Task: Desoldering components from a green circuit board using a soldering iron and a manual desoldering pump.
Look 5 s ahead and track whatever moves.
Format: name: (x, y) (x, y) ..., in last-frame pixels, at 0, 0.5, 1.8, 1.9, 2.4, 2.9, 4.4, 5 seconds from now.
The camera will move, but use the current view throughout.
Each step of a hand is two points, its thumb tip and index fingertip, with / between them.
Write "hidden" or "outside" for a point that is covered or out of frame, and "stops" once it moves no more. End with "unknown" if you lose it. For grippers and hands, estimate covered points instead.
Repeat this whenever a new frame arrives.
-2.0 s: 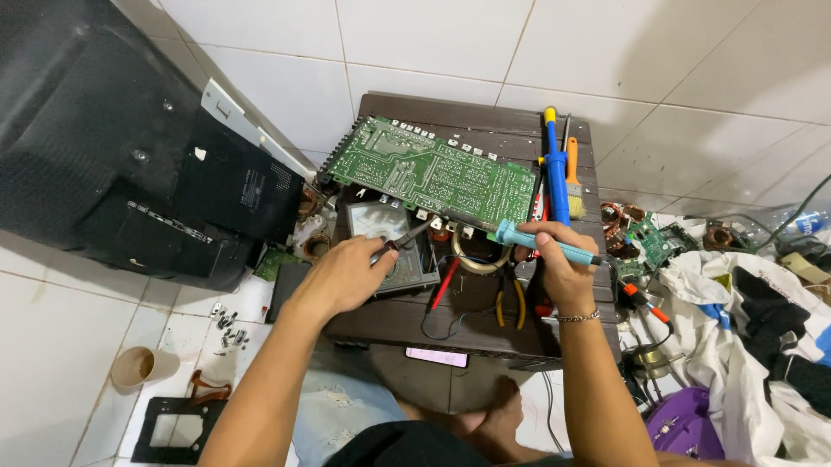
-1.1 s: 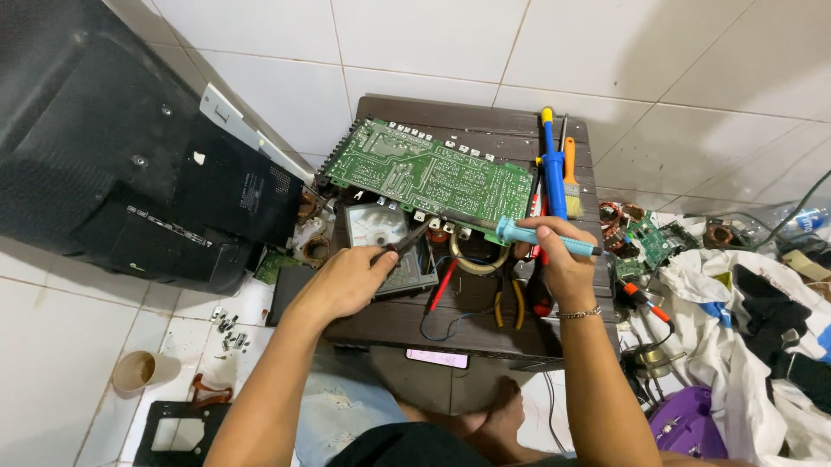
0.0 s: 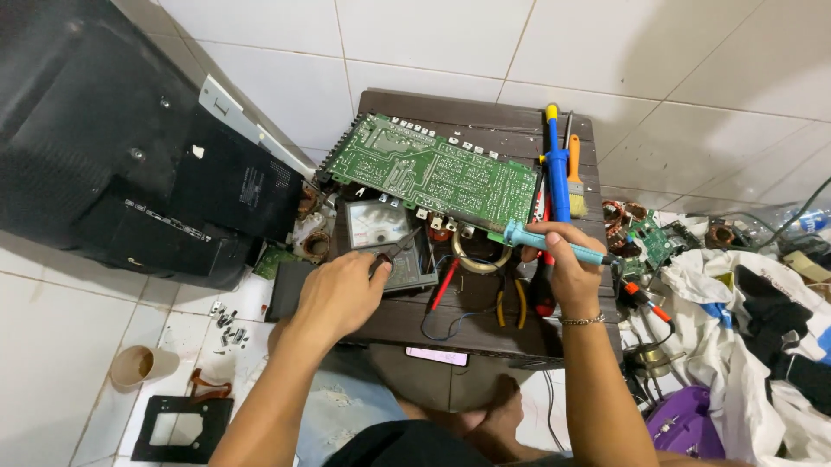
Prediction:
light blue soldering iron: (528, 239) (550, 235) (568, 233) (552, 233) (531, 237) (532, 237) (528, 237) (524, 237)
brown-handled long-nose pliers: (386, 257) (530, 249) (601, 299) stops
left hand: (386, 265)/(371, 265) (516, 291)/(518, 258) (433, 229)/(432, 235) (432, 228)/(433, 234) (436, 230)/(430, 234) (435, 230)/(434, 238) (438, 235)/(436, 245) (438, 234)/(435, 246)
right hand: (543, 235)/(524, 227) (528, 271)/(550, 226) (588, 237)/(572, 218) (571, 238)/(552, 220) (550, 235)/(528, 224) (551, 232)/(530, 221) (544, 232)/(524, 221) (541, 233)/(519, 222)

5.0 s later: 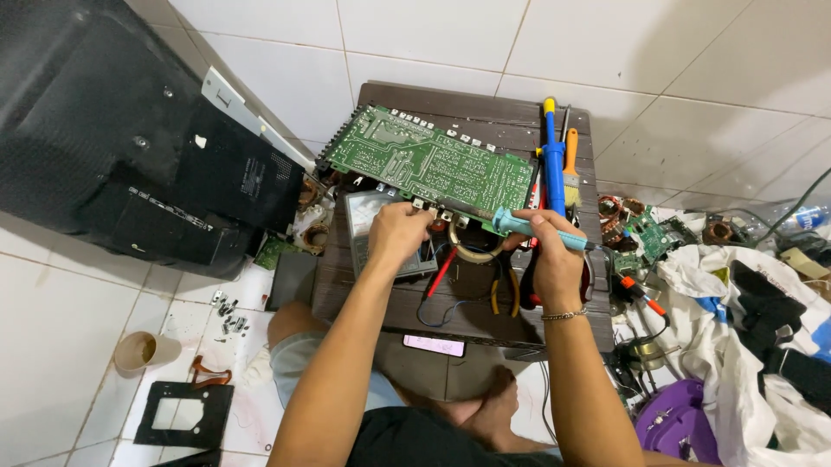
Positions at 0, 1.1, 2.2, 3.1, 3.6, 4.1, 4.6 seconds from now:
light blue soldering iron: (517, 224) (516, 222) (514, 220) (519, 219) (611, 217) (692, 285) (567, 298)
left hand: (434, 223)/(431, 235) (432, 220)/(432, 237) (433, 216)/(432, 238) (433, 221)/(432, 238) (409, 229)/(417, 221) (285, 239)/(301, 246) (285, 241)/(280, 235)
right hand: (533, 220)/(512, 210) (533, 218)/(512, 208) (525, 215)/(506, 207) (535, 216)/(515, 205) (642, 217)/(617, 206) (701, 278)/(696, 285) (589, 303)/(567, 298)

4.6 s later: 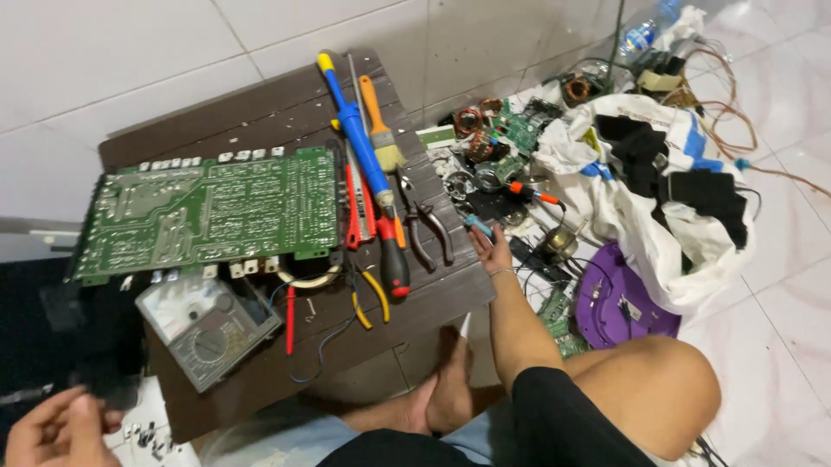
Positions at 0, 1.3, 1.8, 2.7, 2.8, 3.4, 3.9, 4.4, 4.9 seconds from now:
brown-handled long-nose pliers: (415, 211) (443, 210) (308, 288) (305, 284) (304, 284) (301, 284) (311, 282) (316, 285) (316, 289)
large green circuit board: (212, 214) (248, 197) (248, 191) (258, 188) (256, 188) (267, 181) (261, 186) (254, 197) (224, 211)
left hand: (86, 393)/(75, 389) (97, 216)/(105, 229) (91, 213)/(105, 232) (99, 205)/(111, 222) (97, 205)/(112, 223) (111, 195)/(125, 210) (107, 209)/(119, 225) (104, 225)/(114, 237) (74, 274)/(52, 268)
right hand: (497, 223)/(478, 226) (440, 219)/(449, 222) (311, 306)/(340, 309) (302, 303)/(328, 301) (301, 305)/(328, 300) (300, 306)/(327, 299) (313, 303)/(334, 294) (314, 308)/(336, 299) (314, 310)/(338, 305)

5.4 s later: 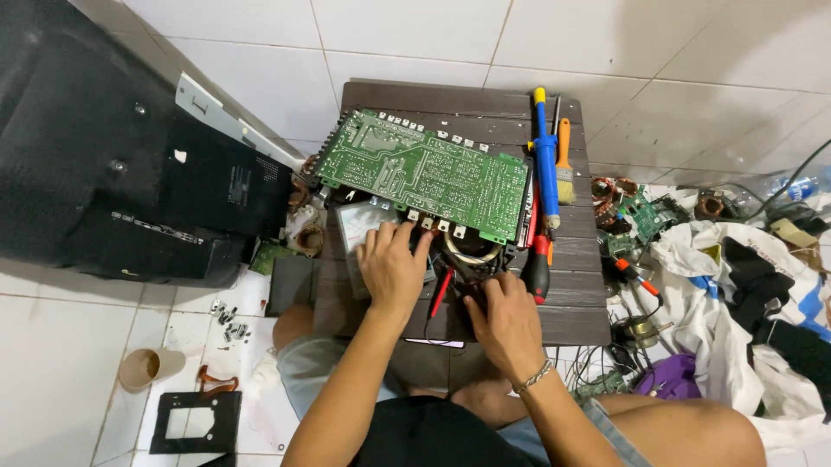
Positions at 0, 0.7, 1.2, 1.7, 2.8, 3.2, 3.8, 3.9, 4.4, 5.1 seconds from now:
light blue soldering iron: hidden hidden (591, 301) (636, 268) (528, 201) stops
right hand: (468, 303)/(486, 298) (636, 278)/(639, 271) (592, 294)/(582, 295) (665, 293)/(651, 288) (542, 191)/(529, 189) stops

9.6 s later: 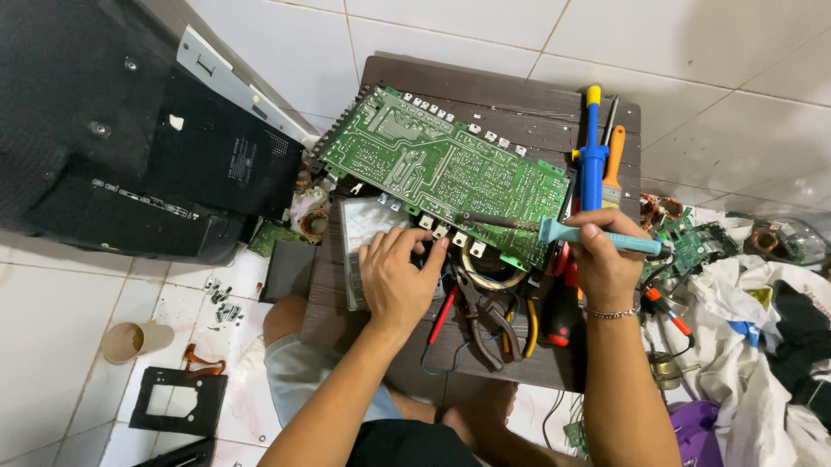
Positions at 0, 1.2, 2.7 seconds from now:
light blue soldering iron: (566, 233) (617, 203) (664, 314)
left hand: (444, 241)/(431, 241) (454, 223)/(459, 217) (278, 284)/(268, 273)
right hand: (585, 227)/(567, 219) (646, 200)/(624, 193) (682, 316)/(667, 321)

